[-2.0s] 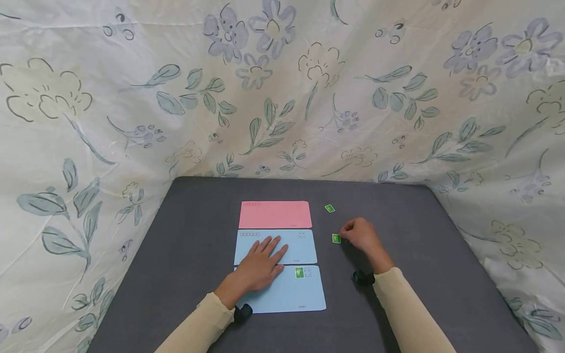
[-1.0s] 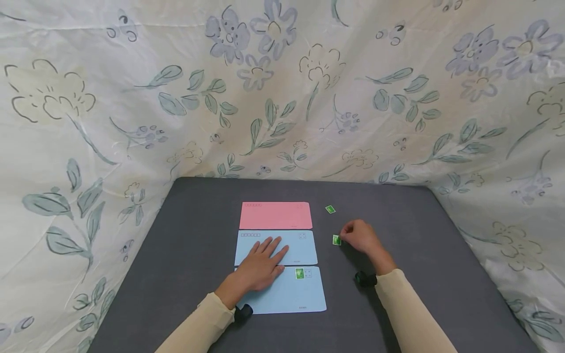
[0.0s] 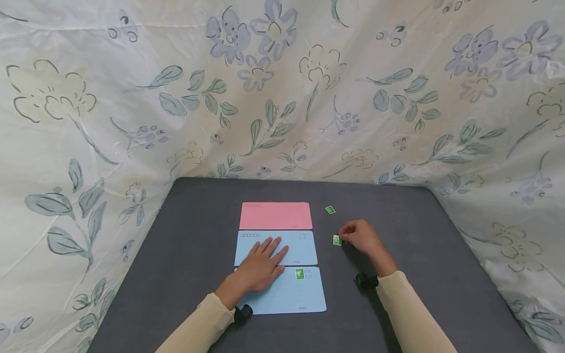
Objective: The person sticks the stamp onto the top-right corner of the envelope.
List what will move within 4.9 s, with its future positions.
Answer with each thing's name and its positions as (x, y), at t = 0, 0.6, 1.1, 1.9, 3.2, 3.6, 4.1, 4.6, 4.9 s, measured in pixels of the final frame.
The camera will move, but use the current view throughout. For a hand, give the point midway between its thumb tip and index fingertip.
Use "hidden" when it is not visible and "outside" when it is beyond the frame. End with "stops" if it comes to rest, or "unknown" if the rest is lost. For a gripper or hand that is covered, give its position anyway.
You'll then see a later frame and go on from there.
green postage stamp: (337, 240) (337, 240) (337, 240) (334, 237) (331, 236) (329, 236) stops
right hand: (342, 237) (342, 236) (342, 236) (340, 233) (337, 232) (335, 231) (333, 231) stops

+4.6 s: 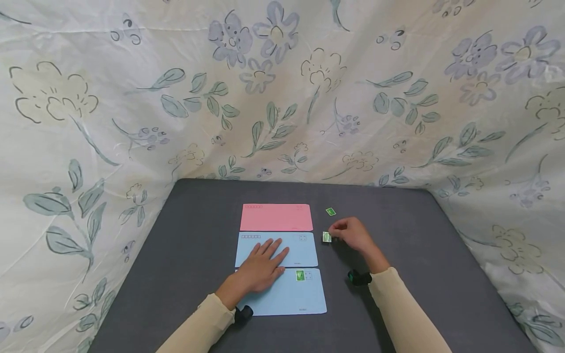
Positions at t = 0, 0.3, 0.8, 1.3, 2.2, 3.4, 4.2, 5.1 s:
green postage stamp: (327, 236) (326, 237) (323, 236) (323, 236) (320, 235) (317, 234) (313, 234) (313, 233)
right hand: (332, 233) (331, 232) (330, 232) (328, 231) (326, 231) (323, 230) (319, 229) (319, 227)

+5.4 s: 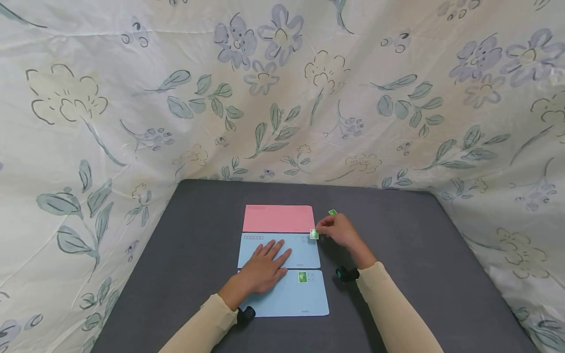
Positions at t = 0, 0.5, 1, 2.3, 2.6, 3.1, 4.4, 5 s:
green postage stamp: (314, 234) (312, 234) (310, 233) (306, 234) (306, 235) (304, 236) (301, 236) (299, 238)
right hand: (319, 229) (318, 229) (315, 228) (311, 229) (310, 229) (309, 230) (305, 231) (304, 232)

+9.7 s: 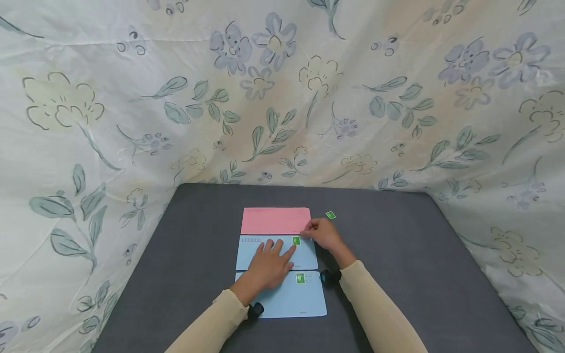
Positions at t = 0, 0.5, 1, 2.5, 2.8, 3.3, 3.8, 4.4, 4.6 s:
left hand: (296, 257) (294, 252) (292, 243) (290, 236) stops

